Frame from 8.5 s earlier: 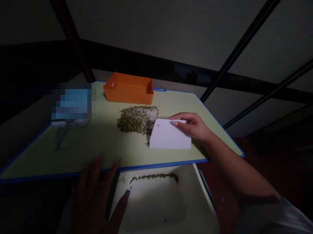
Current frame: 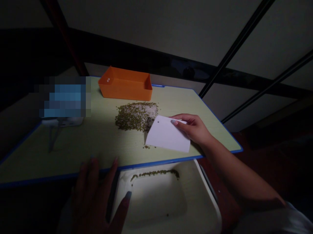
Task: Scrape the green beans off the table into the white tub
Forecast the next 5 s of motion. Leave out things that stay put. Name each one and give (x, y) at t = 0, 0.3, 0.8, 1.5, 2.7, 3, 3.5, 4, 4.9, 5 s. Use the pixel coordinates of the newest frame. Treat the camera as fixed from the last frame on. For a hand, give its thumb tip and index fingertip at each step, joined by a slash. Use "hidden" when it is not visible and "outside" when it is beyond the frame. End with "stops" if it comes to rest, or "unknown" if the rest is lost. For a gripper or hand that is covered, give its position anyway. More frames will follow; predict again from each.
white plastic scraper: (168, 135) (170, 134) (171, 132) (171, 134) (173, 143) (173, 144) (173, 132) (173, 135) (165, 137) (163, 137)
right hand: (171, 122)/(168, 121) (173, 122)/(170, 120) (174, 120)/(172, 119) (172, 123)/(170, 120) (172, 130)/(168, 127) (173, 131)/(167, 128) (175, 121)/(171, 120) (174, 123)/(170, 122) (166, 126)/(162, 123) (165, 126)/(160, 123)

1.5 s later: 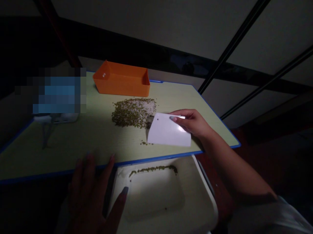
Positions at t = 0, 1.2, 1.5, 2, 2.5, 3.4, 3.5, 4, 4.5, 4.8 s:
white plastic scraper: (169, 130) (170, 139) (170, 140) (170, 128) (171, 131) (162, 133) (161, 133) (164, 131) (167, 130) (164, 131)
right hand: (170, 119)/(167, 117) (170, 126)/(166, 123) (170, 127)/(165, 124) (173, 117)/(169, 116) (171, 119)/(168, 118) (163, 122)/(159, 119) (162, 122)/(158, 119) (167, 119)/(164, 117) (168, 118)/(166, 116) (165, 119)/(161, 117)

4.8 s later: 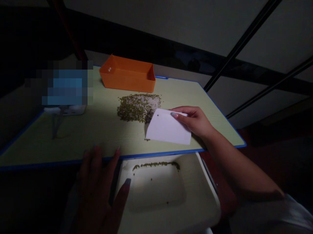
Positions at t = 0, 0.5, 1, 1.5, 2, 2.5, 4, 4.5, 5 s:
white plastic scraper: (169, 127) (170, 128) (171, 129) (175, 129) (164, 166) (162, 165) (177, 128) (193, 114) (175, 121)
left hand: (119, 177)/(118, 152) (122, 181)/(119, 153) (122, 181)/(119, 153) (123, 182)/(119, 154) (122, 183)/(118, 155) (122, 183)/(118, 155) (120, 180)/(118, 154) unknown
right hand: (170, 114)/(166, 113) (172, 115)/(169, 114) (173, 117)/(168, 115) (176, 116)/(173, 115) (190, 178)/(177, 177) (177, 181)/(171, 179) (190, 142)/(185, 133) (203, 128)/(197, 118) (188, 123)/(183, 120)

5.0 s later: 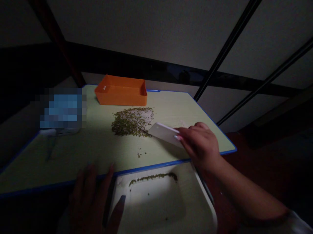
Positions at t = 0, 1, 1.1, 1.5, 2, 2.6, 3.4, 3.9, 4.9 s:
white plastic scraper: (165, 134) (163, 139) (163, 137) (161, 138) (161, 136) (157, 138) (153, 143) (156, 146) (155, 142)
right hand: (177, 135)/(173, 132) (162, 127)/(159, 126) (162, 125)/(159, 124) (159, 127)/(156, 126) (160, 124)/(158, 123) (156, 126)/(154, 126) (154, 130)/(153, 129) (154, 132)/(151, 131) (155, 129)/(153, 128)

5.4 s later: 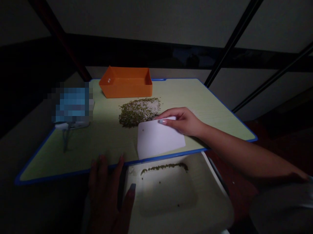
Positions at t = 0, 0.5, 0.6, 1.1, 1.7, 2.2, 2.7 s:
white plastic scraper: (160, 138) (170, 112) (170, 110) (168, 125) (177, 123) (167, 136) (195, 126)
left hand: (125, 185)/(122, 160) (126, 184)/(122, 160) (126, 184)/(122, 160) (125, 182)/(121, 160) (127, 183)/(121, 160) (127, 179)/(124, 156) (125, 177)/(124, 156)
right hand: (158, 124)/(154, 121) (177, 97)/(176, 97) (178, 96)/(176, 96) (168, 109)/(167, 110) (185, 108)/(180, 105) (176, 122)/(171, 121) (210, 115)/(205, 112)

